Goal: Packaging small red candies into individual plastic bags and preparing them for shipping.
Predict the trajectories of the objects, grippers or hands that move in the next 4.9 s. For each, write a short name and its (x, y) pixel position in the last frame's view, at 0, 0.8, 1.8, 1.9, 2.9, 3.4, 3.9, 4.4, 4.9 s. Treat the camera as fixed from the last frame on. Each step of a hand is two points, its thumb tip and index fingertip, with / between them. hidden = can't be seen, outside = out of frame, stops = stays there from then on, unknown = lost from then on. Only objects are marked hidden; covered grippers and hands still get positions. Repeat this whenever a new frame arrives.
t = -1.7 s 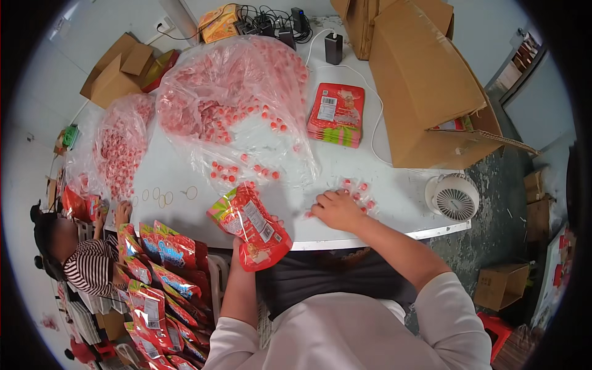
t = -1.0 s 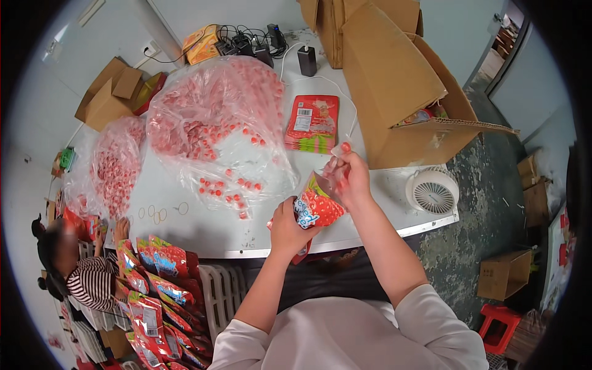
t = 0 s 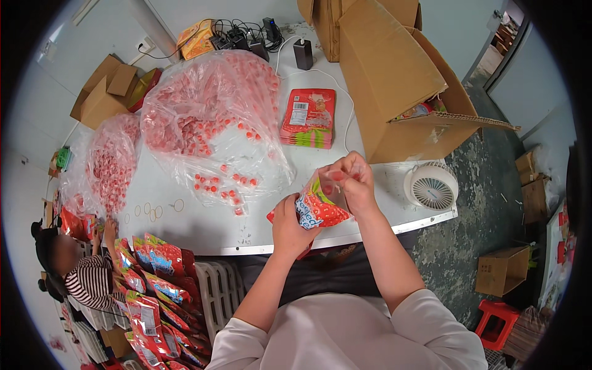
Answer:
red strawberry candy pouch: (314, 209) (271, 233) (309, 219) (310, 217) (318, 222) (285, 236) (301, 239) (341, 264) (331, 262)
handful of wrapped red candies: (336, 190) (336, 190) (342, 183) (340, 184) (332, 202) hidden hidden hidden hidden
left hand: (321, 227)/(297, 196) (295, 252)/(271, 220) (312, 235)/(290, 206) (313, 235)/(291, 205) (327, 235)/(292, 203) (310, 248)/(278, 217) (322, 252)/(290, 217) (340, 273)/(342, 249) (343, 275)/(352, 257)
right hand: (338, 178)/(348, 175) (334, 223)/(340, 187) (348, 166)/(347, 173) (346, 169)/(345, 175) (355, 165)/(331, 166) (308, 177)/(301, 166) (312, 241)/(305, 229) (355, 288)/(339, 278) (355, 287)/(347, 281)

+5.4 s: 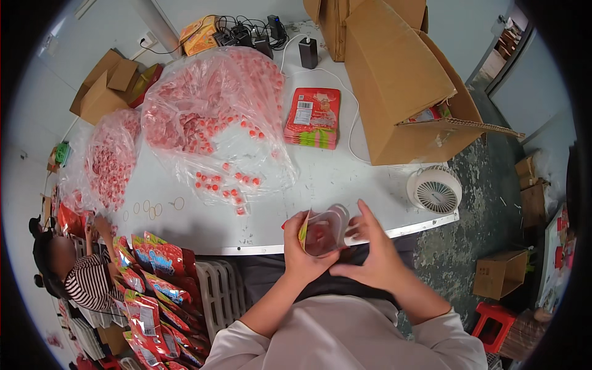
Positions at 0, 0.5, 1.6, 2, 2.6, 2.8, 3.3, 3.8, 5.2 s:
red strawberry candy pouch: (321, 233) (335, 249) (326, 262) (325, 263) (326, 261) (326, 262) (324, 261) (328, 263) (309, 261)
left hand: (339, 252)/(299, 213) (314, 264)/(309, 240) (323, 266)/(323, 262) (320, 268)/(321, 263) (327, 273)/(324, 266) (324, 273)/(322, 266) (324, 273)/(320, 270) (322, 272)/(320, 267) (301, 261)/(298, 258)
right hand: (338, 255)/(354, 211) (361, 251)/(363, 248) (336, 267)/(337, 259) (332, 266)/(333, 262) (335, 271)/(338, 266) (336, 271)/(339, 265) (335, 270)/(339, 264) (343, 269)/(346, 262) (326, 268)/(316, 258)

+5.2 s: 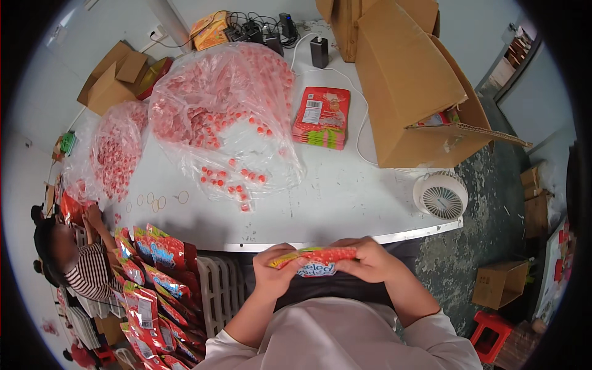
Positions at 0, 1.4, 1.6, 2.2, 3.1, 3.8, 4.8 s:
stack of flat red pouches: (322, 117) (334, 148) (331, 191) (341, 203) (336, 223) (338, 217) (326, 137)
red strawberry candy pouch: hidden hidden hidden hidden (353, 221) (357, 215) (376, 215)
left hand: (306, 259)/(303, 255) (225, 273)/(212, 257) (307, 222)/(297, 208) (323, 221)/(322, 205) (322, 229)/(322, 223) (327, 224)/(322, 215) (303, 134)/(300, 128)
right hand: (331, 267)/(321, 257) (345, 179)/(346, 171) (350, 226)/(349, 211) (359, 206)/(361, 189) (364, 222)/(359, 210) (369, 215)/(360, 206) (388, 224)/(381, 218)

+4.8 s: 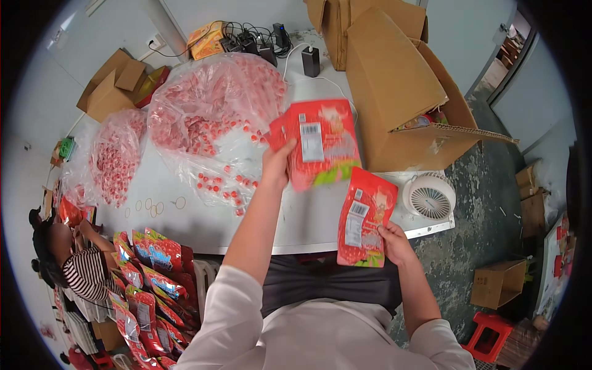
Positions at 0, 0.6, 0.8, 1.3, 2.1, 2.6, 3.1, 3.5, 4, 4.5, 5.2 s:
stack of flat red pouches: (316, 144) (321, 122) stops
red strawberry candy pouch: (366, 218) (312, 233) (316, 256) (303, 250) (300, 235) (327, 231) (315, 261) (309, 265) (304, 248) (247, 238) (255, 241)
left hand: (295, 142)/(292, 136) (321, 266)/(314, 237) (313, 254)/(302, 226) (333, 249)/(322, 255) (334, 255)/(327, 257) (346, 280)/(345, 276) (316, 273)/(337, 244) (323, 281)/(340, 252) (289, 265)/(294, 232) (253, 252)/(270, 236) (248, 245)/(273, 235)
right hand: (379, 227)/(372, 221) (336, 246)/(324, 244) (313, 252)/(303, 247) (334, 251)/(338, 256) (338, 259)/(336, 256) (332, 236)/(314, 228) (325, 268)/(319, 253) (311, 279)/(304, 269) (303, 259)/(292, 261) (250, 117)/(249, 103) (244, 86)/(246, 76)

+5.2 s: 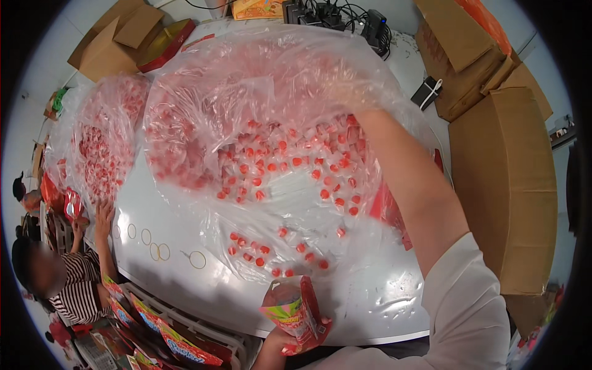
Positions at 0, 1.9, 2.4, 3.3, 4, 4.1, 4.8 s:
red strawberry candy pouch: (296, 314) (282, 304) stops
large clear plastic bag of red candies: (278, 134) (298, 207) stops
left hand: (289, 323)/(315, 308) (275, 321)/(298, 296) (276, 320)/(298, 295) (273, 319)/(295, 289) stops
right hand: (317, 82)/(319, 66) (361, 294)/(366, 285) (344, 294)/(347, 280) (339, 303)/(344, 290) (327, 296)/(327, 281) (320, 292)/(321, 274) (309, 284)/(309, 264)

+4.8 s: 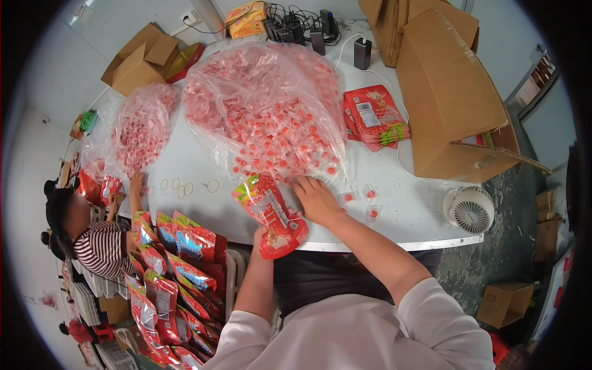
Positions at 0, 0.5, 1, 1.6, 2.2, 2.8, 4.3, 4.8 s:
right hand: (300, 207)/(295, 185) (303, 196)/(294, 180) (303, 201)/(296, 188) (313, 174)/(313, 164) (324, 210)/(319, 199) (310, 192)/(313, 172) (308, 193)/(315, 178) (305, 173)/(310, 156)

